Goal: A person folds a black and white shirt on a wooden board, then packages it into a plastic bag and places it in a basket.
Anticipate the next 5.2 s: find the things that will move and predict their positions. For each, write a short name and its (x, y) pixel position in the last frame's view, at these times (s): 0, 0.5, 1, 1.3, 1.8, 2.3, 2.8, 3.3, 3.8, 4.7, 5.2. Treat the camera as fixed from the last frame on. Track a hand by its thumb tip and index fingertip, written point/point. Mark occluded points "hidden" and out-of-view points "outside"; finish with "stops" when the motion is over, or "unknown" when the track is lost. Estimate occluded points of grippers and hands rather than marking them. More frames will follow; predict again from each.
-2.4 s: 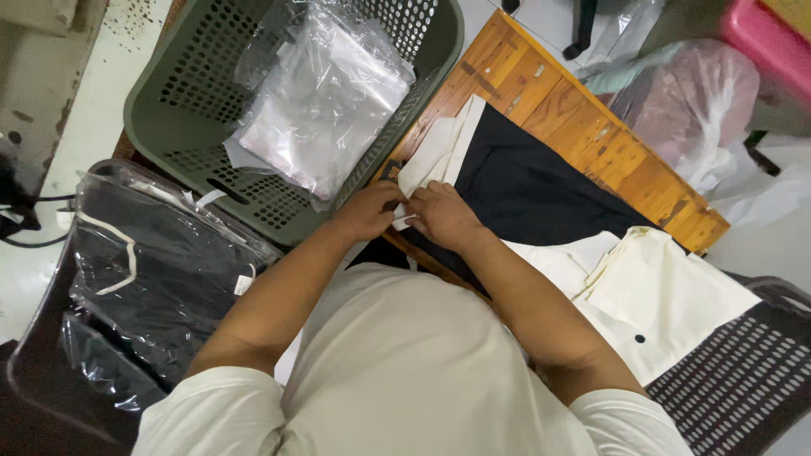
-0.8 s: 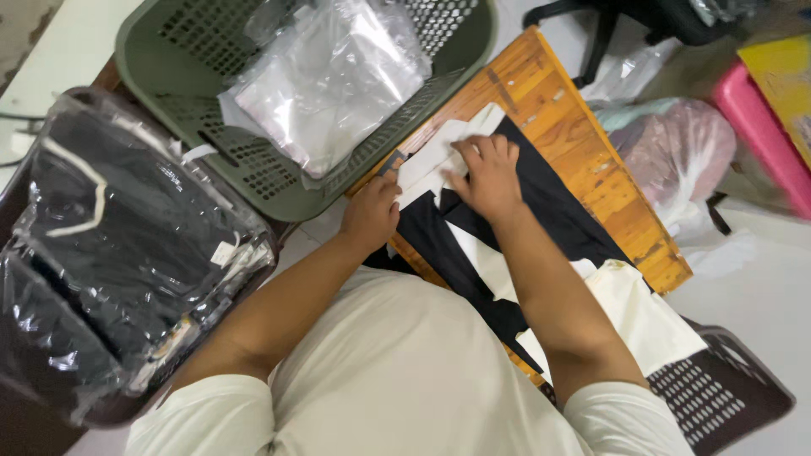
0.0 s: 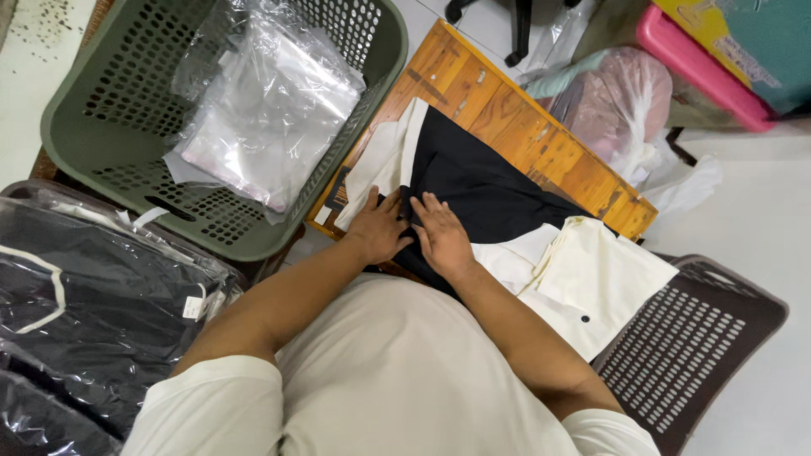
black and white shirt: (497, 218) (506, 234) (504, 241) (500, 241) (513, 237) (487, 237) (496, 240) (534, 256) (495, 227) (465, 221) (468, 218)
left hand: (414, 240)/(409, 218) (399, 239)/(391, 225) (477, 226)/(486, 194) (488, 180)/(494, 161) (495, 205)/(504, 164) (493, 235)/(499, 209) (512, 255)/(520, 216) (521, 276)/(537, 254) (514, 225)/(514, 232) (492, 229)/(472, 219) (487, 215)/(468, 215)
right hand: (418, 226)/(411, 200) (402, 251)/(402, 215) (547, 222)/(555, 222) (530, 207)/(530, 220) (561, 226)/(570, 224) (612, 299)/(620, 303) (615, 306)/(619, 309) (648, 327)/(665, 307) (541, 256)/(568, 232) (563, 213)/(565, 189) (562, 216)/(570, 227)

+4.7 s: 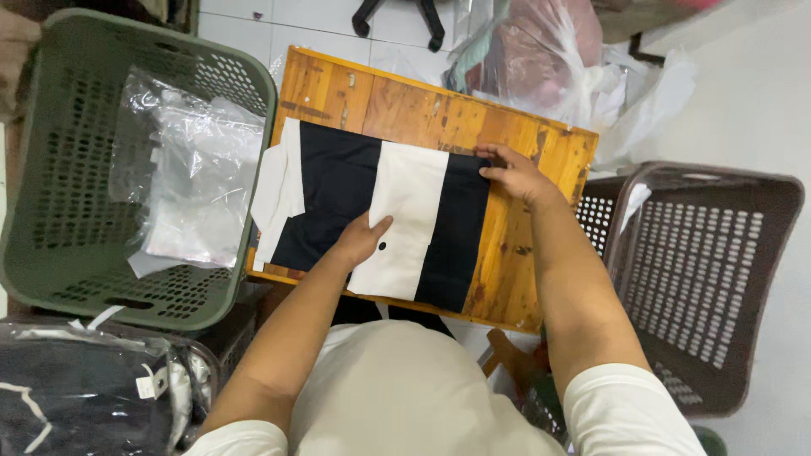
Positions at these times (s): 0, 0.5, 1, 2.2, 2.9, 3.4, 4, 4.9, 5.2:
black and white shirt: (378, 215) (383, 213) (384, 212) (430, 217) (363, 202) (373, 207) (374, 205) (403, 175) (400, 184)
left hand: (394, 215)/(384, 210) (389, 202)/(383, 208) (400, 218)/(390, 220) (381, 265)/(389, 206) (315, 164)/(336, 169) (321, 191)/(317, 173) (313, 181)/(296, 189) (313, 140)/(349, 155) (333, 168)/(319, 157)
right hand: (477, 173)/(474, 148) (485, 176)/(503, 184) (497, 173)/(505, 173) (516, 224)/(526, 215) (337, 188)/(378, 160) (377, 196)/(397, 200) (383, 195)/(406, 206) (393, 247)/(385, 223) (458, 212)/(487, 203)

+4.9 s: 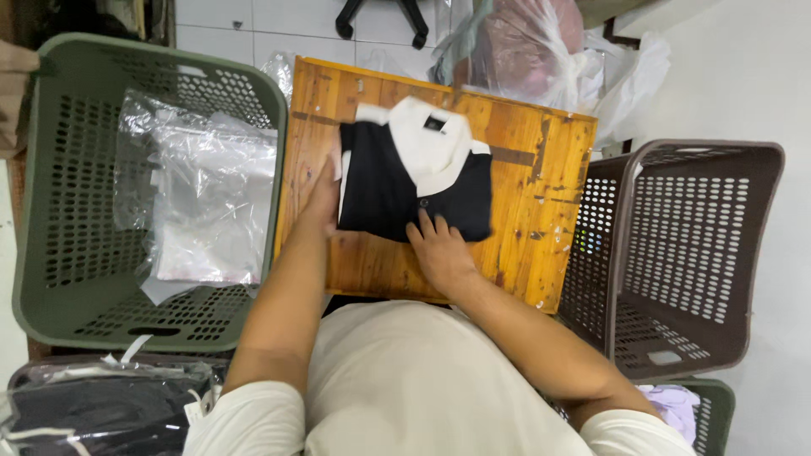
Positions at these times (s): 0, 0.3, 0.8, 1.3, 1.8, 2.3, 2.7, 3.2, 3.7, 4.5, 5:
black and white shirt: (413, 177) (408, 186) (411, 187) (411, 197) (414, 197) (422, 178) stops
clear plastic bag: hidden hidden hidden hidden hidden hidden hidden hidden hidden (88, 196) (332, 229)
left hand: (336, 155)/(370, 165) (351, 180)/(335, 170) (355, 204)/(347, 197) (340, 209)/(336, 212) (414, 238)/(413, 198) (422, 210)/(417, 175) (354, 263)/(349, 224) (265, 253)/(265, 241) (190, 232)/(190, 227) (137, 205)/(127, 204) (446, 276)/(460, 256)
right hand: (423, 248)/(412, 226) (475, 207)/(500, 195) (467, 211)/(473, 218) (478, 218)/(475, 235) (419, 242)/(426, 207) (421, 222)/(431, 181) (446, 250)/(449, 215) (382, 254)/(371, 224) (471, 249)/(468, 223) (396, 228)/(396, 197) (411, 226)/(433, 171)

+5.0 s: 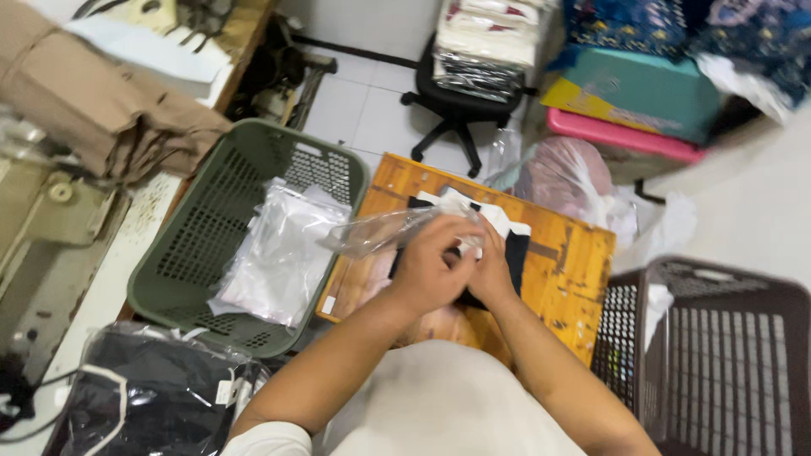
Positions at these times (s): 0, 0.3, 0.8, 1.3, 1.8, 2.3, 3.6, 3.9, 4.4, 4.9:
clear plastic bag: (399, 228) (505, 241) (577, 250) (557, 274) (501, 251) (463, 241) (473, 239) (472, 237) (478, 235) (474, 230)
left hand: (475, 250)/(486, 228) (513, 217)/(520, 171) (465, 272)/(449, 254) (460, 278)/(463, 267) (431, 281)/(425, 278) (394, 294)/(387, 277) (424, 223)/(414, 215) (424, 213)/(416, 212) (433, 204)/(427, 207) (424, 208)/(412, 217)
right hand: (452, 258)/(475, 219) (523, 269)/(526, 261) (576, 289)/(572, 293) (551, 319)/(544, 322) (533, 292)/(530, 290) (504, 280)/(503, 275) (508, 277)/(522, 254) (507, 276)/(522, 256) (531, 272)/(530, 272) (508, 265)/(515, 272)

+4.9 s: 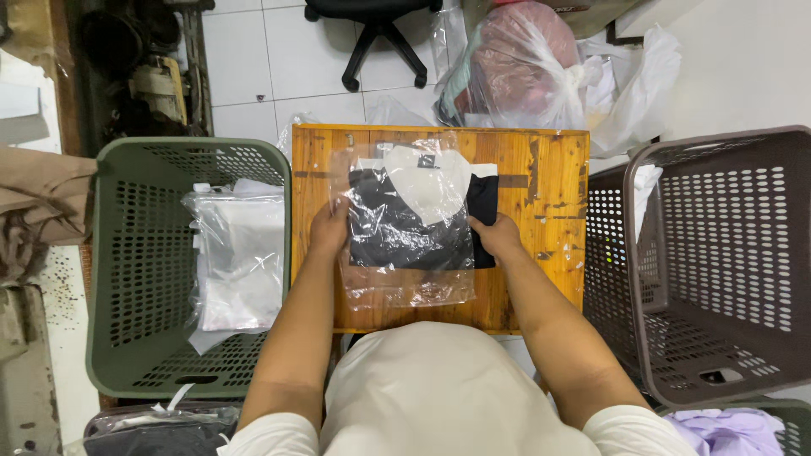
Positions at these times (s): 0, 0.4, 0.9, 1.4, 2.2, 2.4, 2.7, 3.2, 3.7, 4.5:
black and white shirt: (422, 210) (425, 221) (488, 222) (582, 212) (440, 242) (441, 237) (437, 244) (438, 240) (450, 236) (560, 213)
clear plastic bag: (405, 220) (410, 246) (406, 255) (435, 257) (426, 268) (426, 268) (426, 268) (426, 268) (426, 268) (429, 249)
left hand: (347, 199)/(341, 205) (365, 236)/(355, 233) (347, 238)/(309, 221) (413, 297)/(416, 265) (424, 269)/(404, 268) (417, 275)/(400, 278) (398, 275)/(392, 265) (426, 260)/(416, 245) (429, 241)/(437, 226) (428, 284)/(427, 282)
right hand: (467, 218)/(479, 219) (460, 240)/(473, 227) (519, 243)/(526, 230) (602, 236)/(606, 222) (463, 239)/(462, 228) (497, 223)/(516, 210) (471, 238)/(490, 231) (451, 255)/(458, 215) (430, 263)/(456, 230) (564, 233)/(569, 221)

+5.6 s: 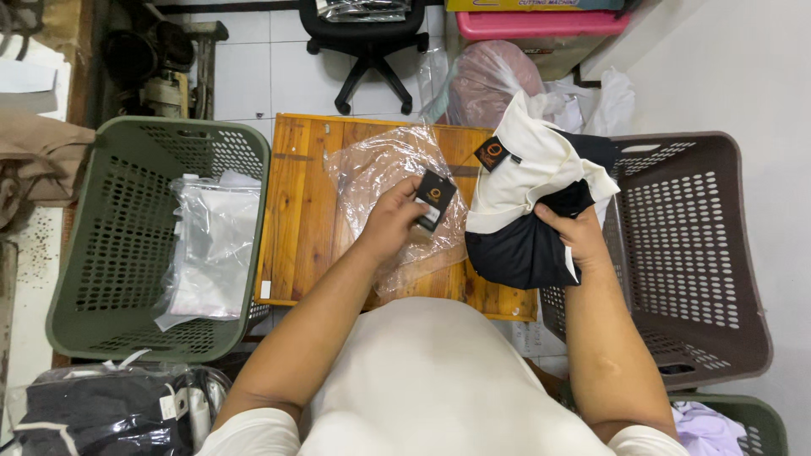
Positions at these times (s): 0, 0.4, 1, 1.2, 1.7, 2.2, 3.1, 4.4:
black and white shirt: (532, 196) (469, 196) (470, 198) (465, 208) (530, 243) (480, 228) (326, 224) (348, 221)
stack of clear plastic bags: (212, 250) (212, 250) (212, 250) (212, 250) (212, 250) (212, 250) (185, 246) (216, 244)
left hand: (427, 211)/(436, 194) (418, 184)/(426, 184) (435, 210)/(424, 190) (428, 205)/(437, 204) (473, 177)/(468, 159) (387, 255)/(387, 232) (191, 299)/(177, 305) (226, 303)/(217, 294)
right hand: (538, 207)/(552, 172) (471, 203)/(479, 180) (472, 206)/(478, 190) (464, 215)/(462, 206) (529, 242)/(537, 229) (480, 228)/(489, 223) (323, 223)/(330, 212) (343, 218)/(354, 213)

